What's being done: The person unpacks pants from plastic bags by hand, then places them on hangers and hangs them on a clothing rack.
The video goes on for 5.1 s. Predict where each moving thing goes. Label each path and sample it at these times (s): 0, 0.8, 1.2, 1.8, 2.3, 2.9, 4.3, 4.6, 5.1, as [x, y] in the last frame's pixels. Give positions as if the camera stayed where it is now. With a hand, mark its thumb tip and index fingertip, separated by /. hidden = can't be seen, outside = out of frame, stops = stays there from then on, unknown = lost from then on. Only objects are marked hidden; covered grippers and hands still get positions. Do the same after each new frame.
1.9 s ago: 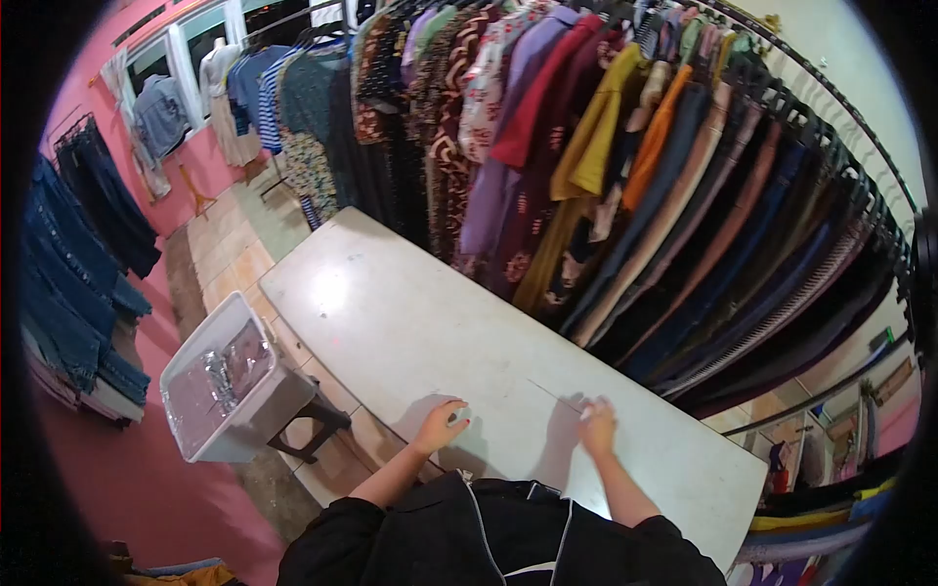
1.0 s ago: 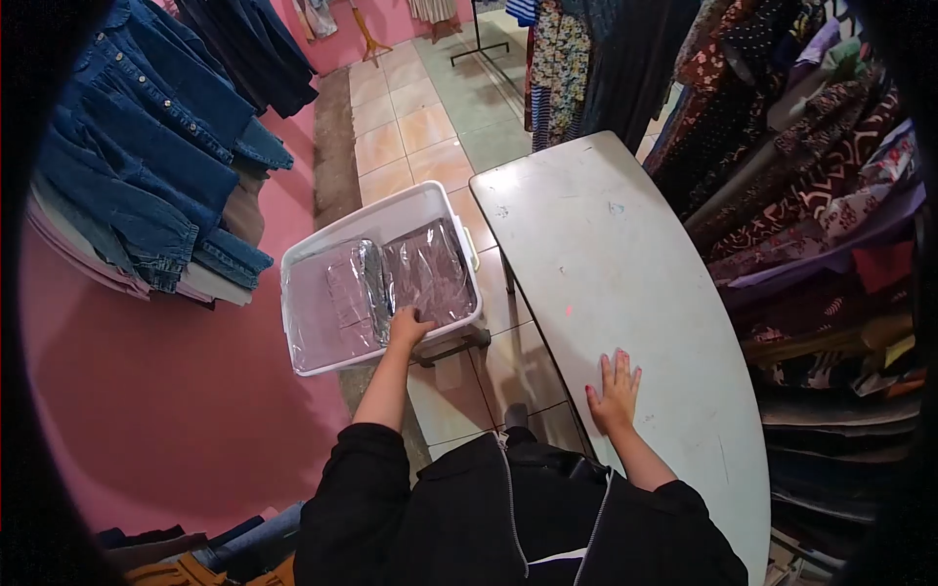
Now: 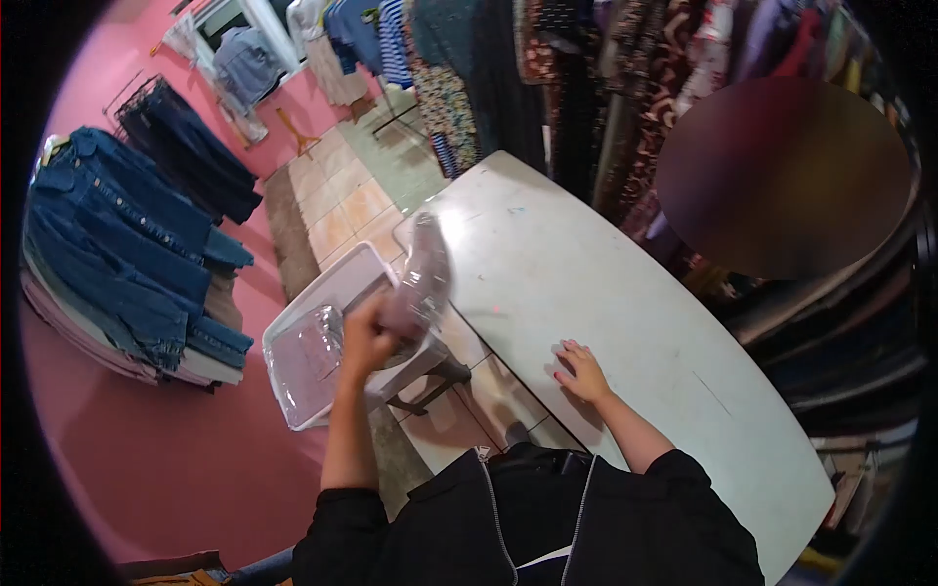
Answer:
taupe ribbed pants with white buttons: [418, 283] [661, 413] [676, 423] [749, 480] [749, 480] [749, 480] [749, 480] [749, 480] [772, 480]
clear plastic bag: [419, 278] [661, 405] [637, 398] [638, 430] [607, 519] [609, 565] [639, 560] [638, 551] [638, 551]
left hand: [394, 326]/[399, 303] [604, 381]/[584, 375] [582, 403]/[574, 408] [586, 483]/[581, 479] [549, 546]/[543, 539] [682, 502]/[694, 486] [683, 505]/[697, 485] [682, 506]/[696, 485] [682, 496]/[683, 478]
right hand: [559, 375]/[561, 350] [709, 447]/[710, 437] [715, 459]/[718, 461] [657, 529]/[662, 524] [595, 550]/[605, 543] [622, 585]/[622, 583] [630, 557]/[638, 556] [679, 570]/[676, 563] [793, 501]/[799, 496]

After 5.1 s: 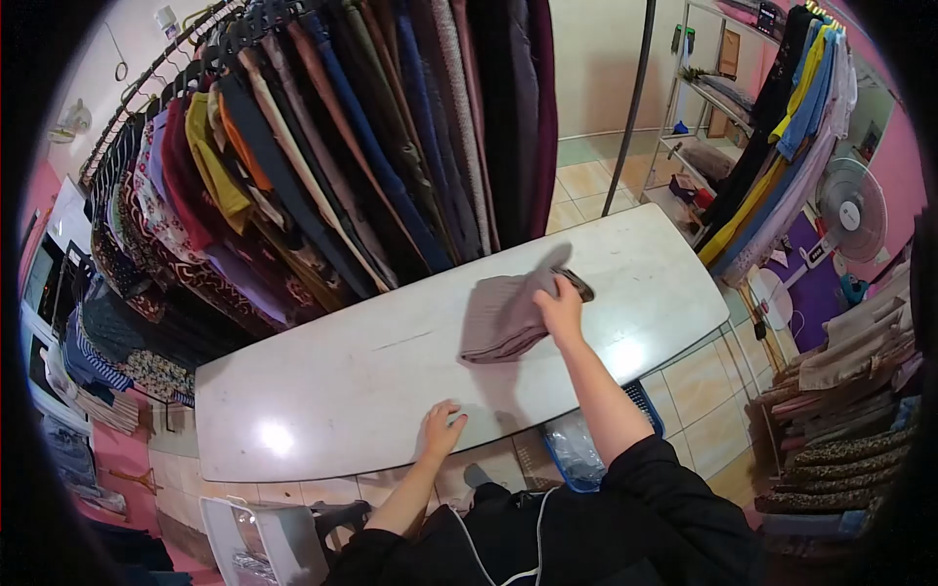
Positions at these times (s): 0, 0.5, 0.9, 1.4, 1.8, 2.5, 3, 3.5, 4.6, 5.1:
taupe ribbed pants with white buttons: [513, 311] [412, 395] [433, 391] [447, 379] [446, 376] [412, 356] [401, 321] [438, 303] [487, 333] [486, 342]
black clip hanger: hidden hidden hidden hidden hidden hidden hidden hidden outside [677, 156]
left hand: [462, 417]/[453, 405] [352, 404]/[363, 402] [360, 403]/[364, 402] [370, 397]/[361, 394] [371, 402]/[363, 399] [347, 363]/[346, 355] [346, 319]/[335, 220] [344, 255]/[336, 245] [418, 377]/[409, 378] [411, 379]/[412, 377]
right hand: [537, 295]/[545, 281] [411, 423]/[403, 398] [512, 328]/[515, 314] [442, 401]/[433, 388] [556, 321]/[558, 309] [392, 311]/[372, 271] [349, 254]/[341, 241] [542, 217]/[546, 193] outside [763, 155]/[759, 156]

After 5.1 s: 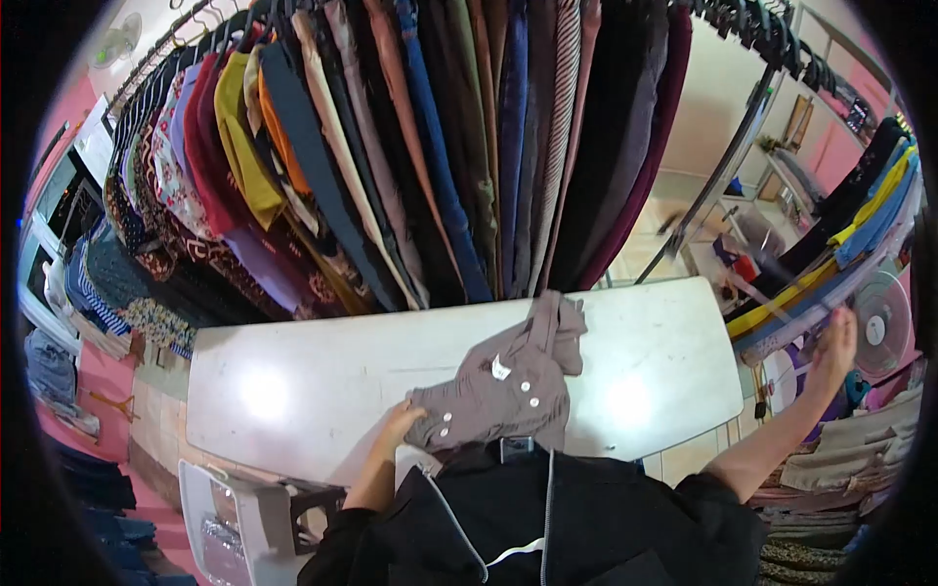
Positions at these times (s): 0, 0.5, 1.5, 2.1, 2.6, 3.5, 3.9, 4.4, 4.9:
taupe ribbed pants with white buttons: [507, 384] [501, 398] [492, 397] [498, 408] [500, 406] [475, 395] [492, 396] [491, 409] [496, 407]
black clip hanger: [762, 278] [556, 366] [594, 371] [501, 359] [505, 355] [447, 312] [455, 320] [428, 375] [434, 369]
left hand: [425, 412]/[426, 408] [423, 408]/[418, 406] [428, 399]/[423, 391] [433, 403]/[427, 391] [447, 401]/[436, 384] [382, 381]/[377, 370] [386, 392]/[381, 378] [468, 357]/[454, 323] [488, 358]/[477, 344]
right hand: [839, 314]/[836, 310] [606, 364]/[615, 353] [541, 354]/[549, 337] [462, 384]/[468, 368] [457, 384]/[454, 367] [533, 351]/[531, 343] [568, 325]/[568, 320] [506, 360]/[510, 357] [515, 371]/[521, 365]

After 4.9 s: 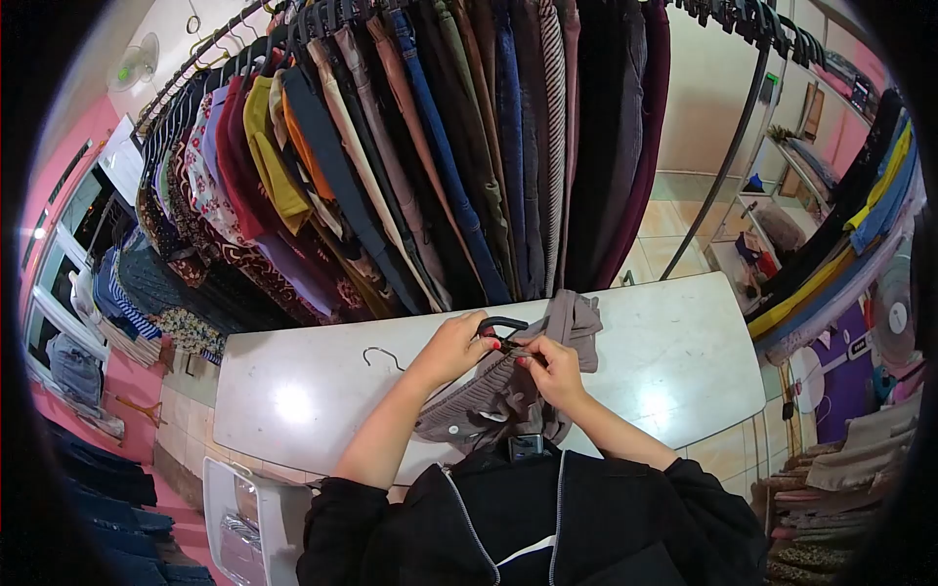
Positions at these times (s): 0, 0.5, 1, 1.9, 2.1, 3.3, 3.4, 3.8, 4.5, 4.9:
taupe ribbed pants with white buttons: [506, 393] [494, 398] [510, 403] [514, 232] [519, 207] [732, 225] [730, 192] [702, 165] [671, 102] hidden
black clip hanger: [447, 356] [426, 364] [438, 350] outside hidden [820, 28] outside outside outside hidden
left hand: [497, 344]/[487, 332] [470, 354]/[463, 345] [528, 365]/[520, 298] [449, 394]/[381, 327] [469, 404]/[408, 319] [644, 275]/[651, 278] [673, 263]/[672, 261] [520, 354]/[502, 338] [480, 416]/[443, 384] [429, 417]/[413, 400]
right hand: [525, 358]/[530, 353] [511, 361]/[517, 356] [504, 353]/[503, 326] unknown

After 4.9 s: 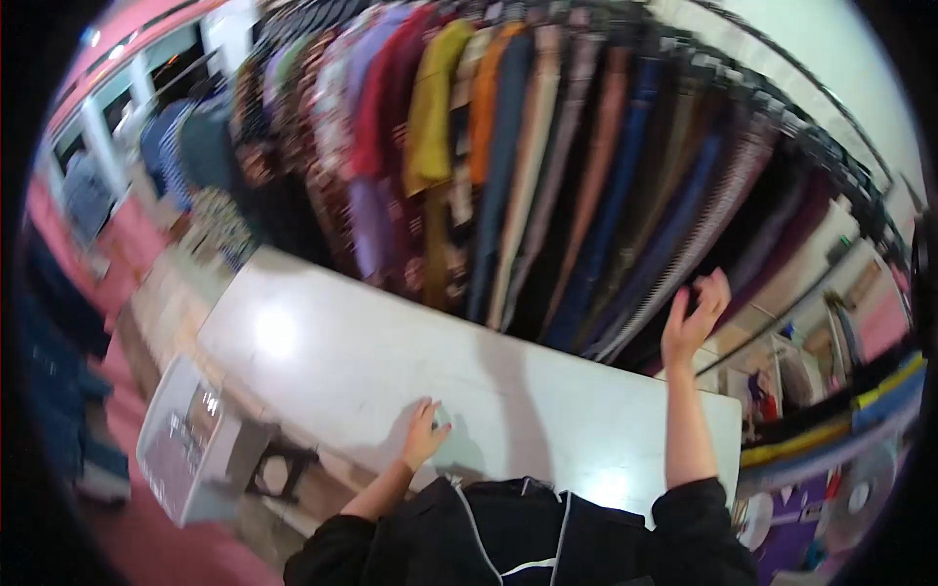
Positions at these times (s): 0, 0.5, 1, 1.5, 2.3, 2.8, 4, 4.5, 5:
pink pants: [176, 447] [176, 447] [176, 447] [150, 438] [473, 419] [498, 429] [604, 472] stops
clear plastic bag: [176, 447] [176, 447] [176, 447] [152, 440] [468, 418] [488, 424] [412, 452] [474, 548] [563, 557]
left hand: [448, 427]/[438, 404] [261, 454]/[246, 442] [194, 469]/[181, 471] [158, 454]/[160, 456] [369, 429]/[362, 406] [411, 398]/[409, 398] [392, 528]/[388, 523] [443, 552]/[448, 539] [530, 497]/[536, 479]
right hand: [688, 290]/[702, 280] [384, 448]/[379, 424] [295, 428]/[283, 401] [292, 425]/[282, 399] [555, 432]/[542, 433] [553, 456]/[562, 454] [427, 508]/[455, 507] [509, 585]/[512, 582] [589, 582]/[593, 583]

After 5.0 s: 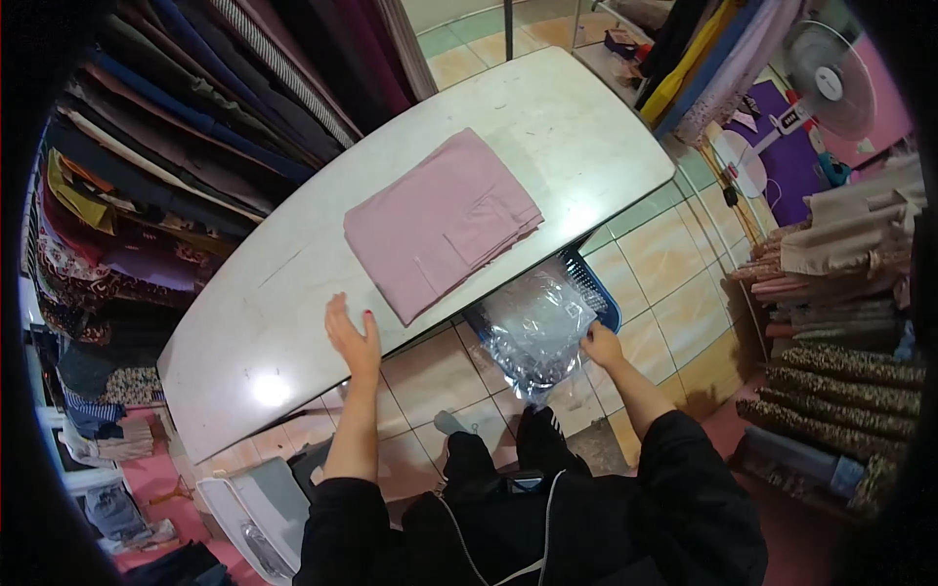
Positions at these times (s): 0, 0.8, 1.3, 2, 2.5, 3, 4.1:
pink pants: [441, 223] [441, 223] [441, 223] [419, 227] [369, 280] [357, 280] [131, 119]
clear plastic bag: [536, 331] [557, 338] [537, 334] [537, 334] [537, 334] [537, 334] hidden
left hand: [366, 315]/[342, 296] [362, 313]/[336, 297] [361, 312]/[337, 296] [359, 315]/[339, 302] [265, 337]/[269, 334] [277, 361]/[269, 346] unknown
right hand: [584, 338]/[590, 335] [543, 345]/[541, 328] [531, 329]/[532, 313] [460, 191]/[477, 186] [435, 227]/[469, 208] [448, 189]/[463, 181] unknown

